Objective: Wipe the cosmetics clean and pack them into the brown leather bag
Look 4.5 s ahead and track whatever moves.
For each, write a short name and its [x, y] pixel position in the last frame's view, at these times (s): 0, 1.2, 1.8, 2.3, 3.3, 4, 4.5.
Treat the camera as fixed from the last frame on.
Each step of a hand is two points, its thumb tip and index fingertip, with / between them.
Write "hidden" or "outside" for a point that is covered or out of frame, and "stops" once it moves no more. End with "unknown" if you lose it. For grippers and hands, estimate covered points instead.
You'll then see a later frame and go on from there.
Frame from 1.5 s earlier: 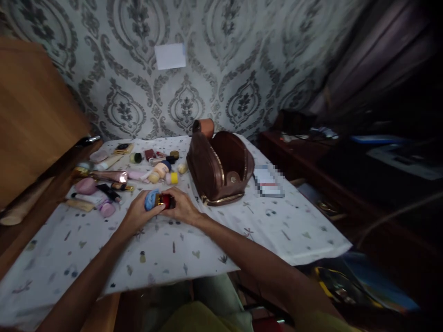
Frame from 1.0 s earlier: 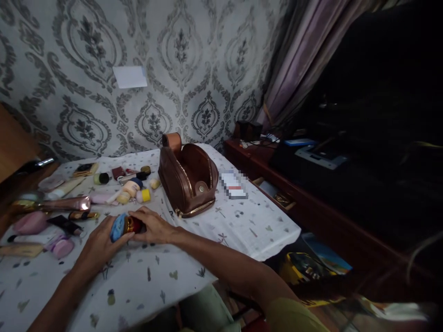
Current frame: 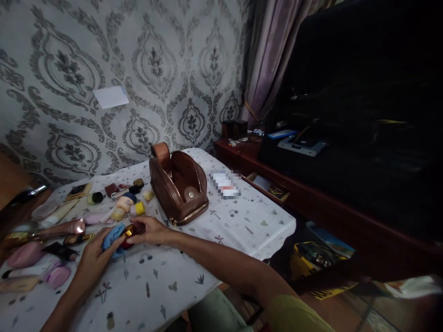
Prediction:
blue cleaning cloth: [114, 237] [122, 239] [124, 241] [122, 247] [124, 245] [107, 242] [105, 245]
red jar with gold lid: [134, 230] [137, 233] [134, 228] [135, 226] [134, 230] [121, 240] [121, 244]
left hand: [123, 237]/[121, 231] [123, 240]/[125, 230] [133, 244]/[126, 225] [120, 244]/[123, 232] [130, 243]/[125, 236] [112, 233]/[118, 241] [114, 231]/[111, 246]
right hand: [124, 244]/[126, 225] [125, 249]/[124, 230] [127, 236]/[127, 221] [124, 236]/[129, 223] [125, 240]/[126, 227] [125, 241]/[121, 229] [122, 253]/[121, 235]

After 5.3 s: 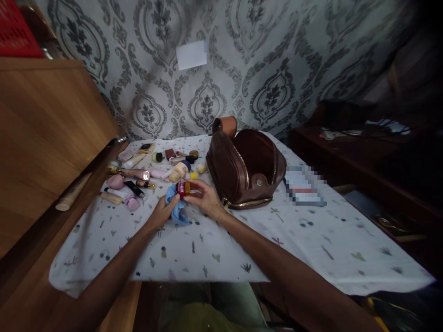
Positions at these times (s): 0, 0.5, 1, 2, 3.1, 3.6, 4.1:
blue cleaning cloth: [176, 206] [174, 205] [171, 204] [186, 200] [222, 174] stops
red jar with gold lid: [183, 189] [185, 197] [185, 200] [192, 200] [237, 161] hidden hidden
left hand: [180, 194]/[179, 205] [180, 193]/[179, 200] [178, 192]/[173, 202] [182, 198]/[183, 197] [213, 179]/[236, 164] [217, 179]/[237, 165] [216, 181]/[236, 165]
right hand: [183, 199]/[184, 182] [178, 210]/[181, 185] [177, 213]/[180, 189] [181, 208]/[185, 195] [228, 161]/[234, 155] unknown

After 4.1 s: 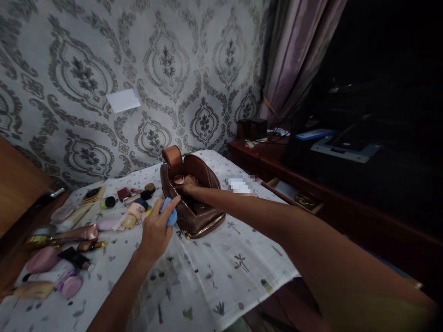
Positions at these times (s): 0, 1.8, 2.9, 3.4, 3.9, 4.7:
blue cleaning cloth: [170, 212] [153, 224] hidden [118, 258] [114, 256] [127, 251]
pink cosmetic container: [42, 259] [42, 259] hidden [144, 239] [142, 245] [145, 245]
left hand: [165, 219]/[179, 198] [145, 234]/[156, 207] unknown

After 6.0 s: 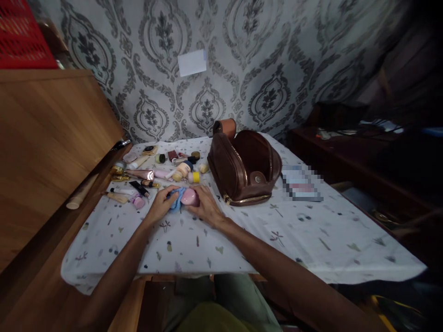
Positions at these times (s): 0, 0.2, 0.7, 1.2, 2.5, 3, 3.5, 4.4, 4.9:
blue cleaning cloth: [176, 198] [177, 197] [178, 197] [177, 195] [181, 193] [177, 197] [177, 195] [179, 194] [181, 190]
left hand: [179, 192]/[183, 190] [178, 191]/[182, 188] [176, 188]/[182, 186] [190, 201]/[185, 184] [191, 200]/[186, 186] [185, 197]/[184, 187] stops
right hand: [185, 206]/[186, 189] [184, 203]/[189, 187] [189, 196]/[187, 187] [191, 191]/[189, 187] [190, 188]/[192, 192] [188, 194]/[188, 185] [191, 187]/[189, 189] [191, 188]/[190, 188] [197, 185]/[197, 186]

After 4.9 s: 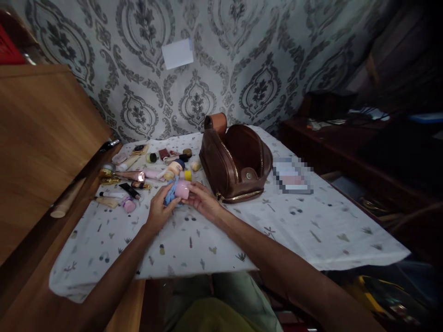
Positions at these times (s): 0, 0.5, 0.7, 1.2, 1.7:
blue cleaning cloth: [171, 192] [167, 198] [168, 191] [170, 204] [185, 197]
pink cosmetic container: [183, 189] [181, 190] [181, 195] [176, 200] [185, 185]
left hand: [179, 197]/[175, 184] [173, 191]/[172, 190] [170, 190]/[171, 184] [169, 186]/[166, 198] [179, 170]/[187, 175]
right hand: [187, 186]/[188, 186] [181, 199]/[181, 183] [180, 204]/[177, 187] [174, 205]/[176, 189] [184, 190]/[185, 171]

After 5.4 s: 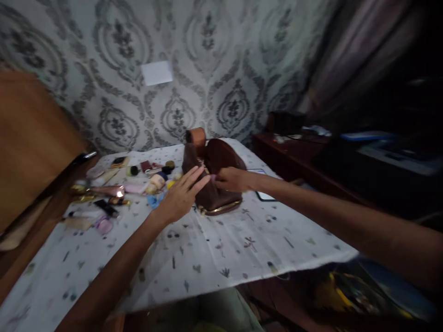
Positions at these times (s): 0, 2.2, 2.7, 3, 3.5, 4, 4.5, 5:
blue cleaning cloth: [156, 199] [156, 199] [156, 199] [156, 199] [156, 199] [156, 199] [156, 199] [153, 215]
glass jar with gold lid: [79, 186] hidden [126, 196] [131, 207] [126, 222] [128, 226] [148, 247] [157, 233]
right hand: [215, 182]/[218, 187] [156, 239]/[147, 238] [157, 234]/[149, 236] [160, 228]/[153, 225] [148, 228]/[135, 209] [145, 230]/[132, 219] [153, 253]/[151, 224] [157, 222]/[162, 217]

